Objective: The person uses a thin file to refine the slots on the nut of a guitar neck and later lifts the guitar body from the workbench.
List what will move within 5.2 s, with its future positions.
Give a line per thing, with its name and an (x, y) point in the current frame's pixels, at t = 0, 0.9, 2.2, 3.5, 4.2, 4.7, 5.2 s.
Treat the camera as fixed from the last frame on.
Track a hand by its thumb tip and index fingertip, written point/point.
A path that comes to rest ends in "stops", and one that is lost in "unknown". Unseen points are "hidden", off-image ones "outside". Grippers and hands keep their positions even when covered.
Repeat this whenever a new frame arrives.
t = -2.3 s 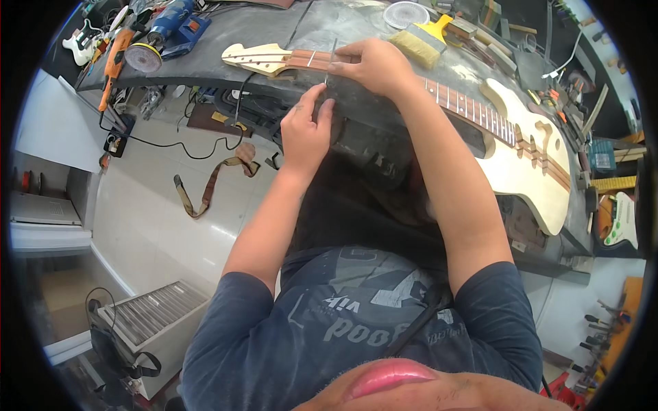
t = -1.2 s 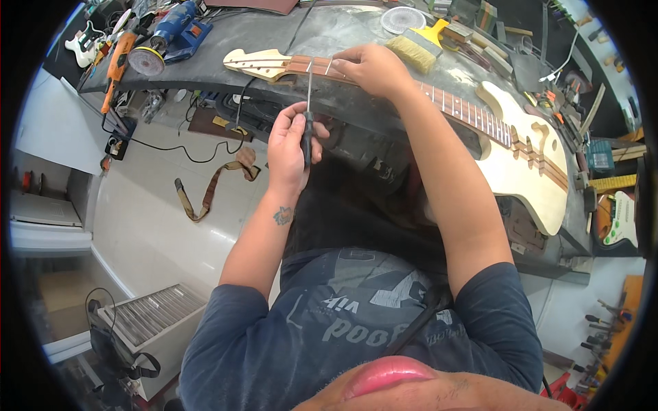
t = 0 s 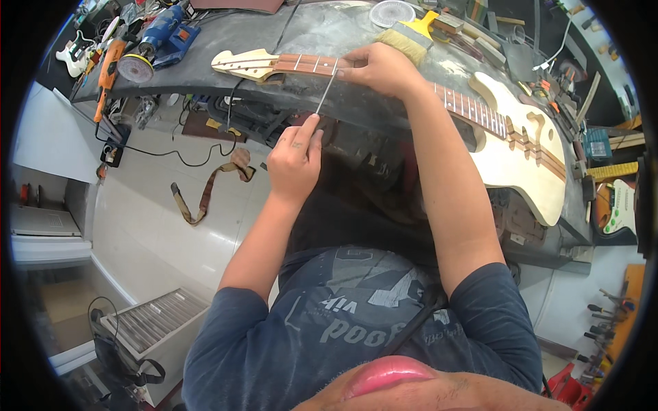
thin metal file with black handle: (318, 110) (323, 124) (323, 107) (326, 92) (330, 125) (327, 124) (331, 87)
left hand: (318, 130)/(316, 112) (313, 128)/(321, 118) (316, 107)/(322, 98) (328, 108)/(323, 91) (324, 131)/(329, 117) (322, 130)/(326, 117) (331, 107)/(328, 88)

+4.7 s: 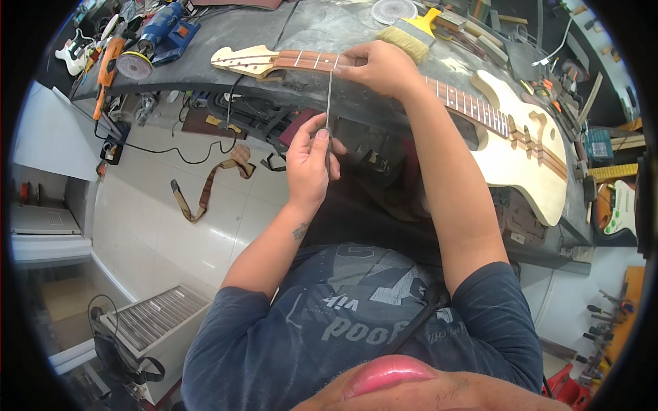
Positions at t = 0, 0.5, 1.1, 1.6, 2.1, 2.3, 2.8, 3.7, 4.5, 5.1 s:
thin metal file with black handle: (328, 121) (332, 83) (327, 90) (327, 121) (327, 120) (328, 120) (321, 102) (325, 120) (317, 103) (325, 120)
left hand: (323, 127)/(327, 114) (332, 104)/(329, 85) (326, 107)/(321, 88) (322, 126)/(327, 115) (323, 124)/(328, 112) (326, 125)/(327, 111) (318, 124)/(319, 103) (319, 125)/(324, 109) (314, 121)/(316, 100) (317, 128)/(324, 110)

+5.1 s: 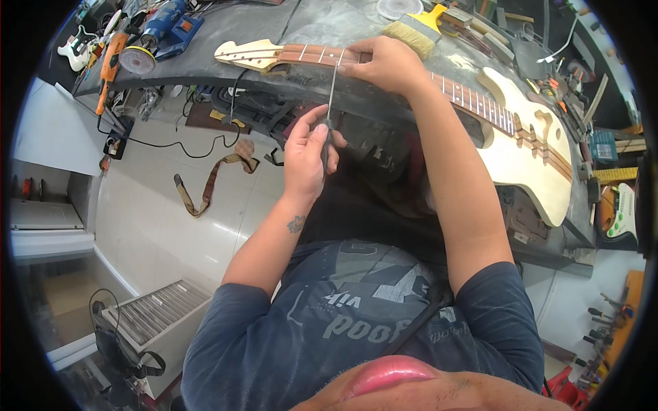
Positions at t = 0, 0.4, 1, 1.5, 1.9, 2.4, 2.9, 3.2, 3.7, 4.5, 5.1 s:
thin metal file with black handle: (329, 115) (333, 83) (319, 103) (324, 106) (335, 112) (321, 104) (318, 104) (322, 101) stops
left hand: (321, 123)/(328, 105) (332, 105)/(329, 86) (317, 124)/(318, 103) (318, 110)/(323, 94) (334, 120)/(335, 102) (317, 127)/(319, 106) (313, 128)/(317, 106) (316, 125)/(319, 103) (318, 122)/(322, 100) (325, 117)/(326, 97) (317, 125)/(318, 101)

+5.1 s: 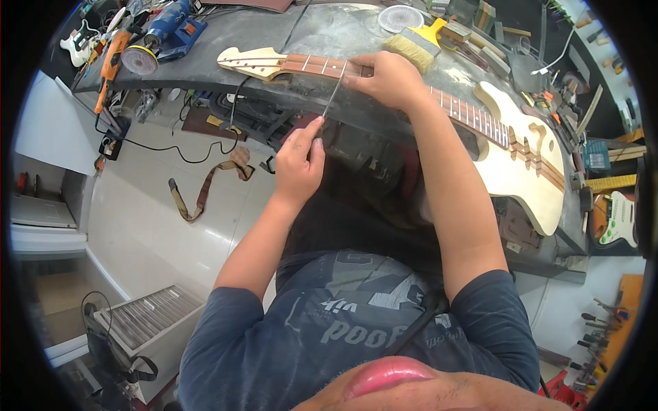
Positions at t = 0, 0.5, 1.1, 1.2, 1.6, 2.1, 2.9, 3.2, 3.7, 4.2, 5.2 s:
thin metal file with black handle: (325, 113) (333, 96) (326, 107) (335, 94) (339, 89) (332, 125) (335, 124) (337, 121) (339, 111) (332, 128) (336, 98)
left hand: (316, 135)/(319, 112) (326, 124)/(330, 99) (325, 131)/(325, 106) (332, 121)/(333, 96) (332, 114)/(333, 92) (321, 138)/(329, 116) (327, 133)/(333, 112) (333, 131)/(336, 111) (336, 124)/(337, 102) (323, 140)/(330, 119) (334, 117)/(330, 93)

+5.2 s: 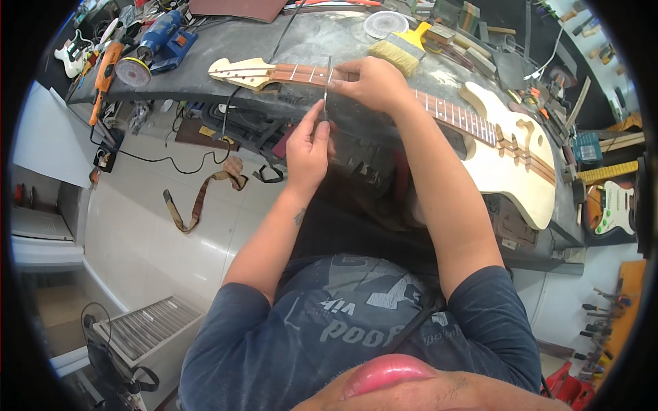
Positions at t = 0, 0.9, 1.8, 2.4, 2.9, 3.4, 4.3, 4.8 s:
thin metal file with black handle: (325, 105) (286, 145) (315, 105) (318, 129) (315, 114) (307, 93) (293, 113) (294, 116)
left hand: (323, 123)/(319, 100) (281, 161)/(282, 140) (313, 119)/(314, 99) (313, 139)/(317, 120) (315, 128)/(314, 109) (306, 114)/(304, 93) (288, 134)/(291, 113) (289, 133)/(291, 112)
right hand: (331, 83)/(342, 75) (313, 84)/(327, 72) (317, 81)/(330, 64) (316, 84)/(330, 64) (316, 86)/(331, 63) (316, 87)/(330, 65) (318, 89)/(329, 66) (313, 84)/(330, 72)

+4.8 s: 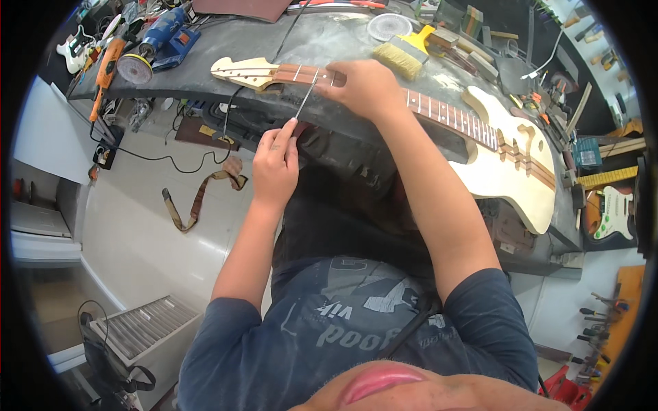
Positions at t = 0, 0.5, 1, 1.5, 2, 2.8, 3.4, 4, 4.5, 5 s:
thin metal file with black handle: (297, 116) (303, 111) (310, 92) (295, 119) (290, 114) (299, 105) (284, 109) (296, 128) (295, 83) (288, 100)
left hand: (292, 133)/(295, 112) (298, 128)/(301, 108) (302, 110)/(304, 90) (289, 139)/(293, 119) (286, 120)/(289, 102) (303, 120)/(300, 102) (281, 127)/(282, 107) (289, 135)/(292, 117) (296, 106)/(295, 85) (284, 116)/(285, 97)

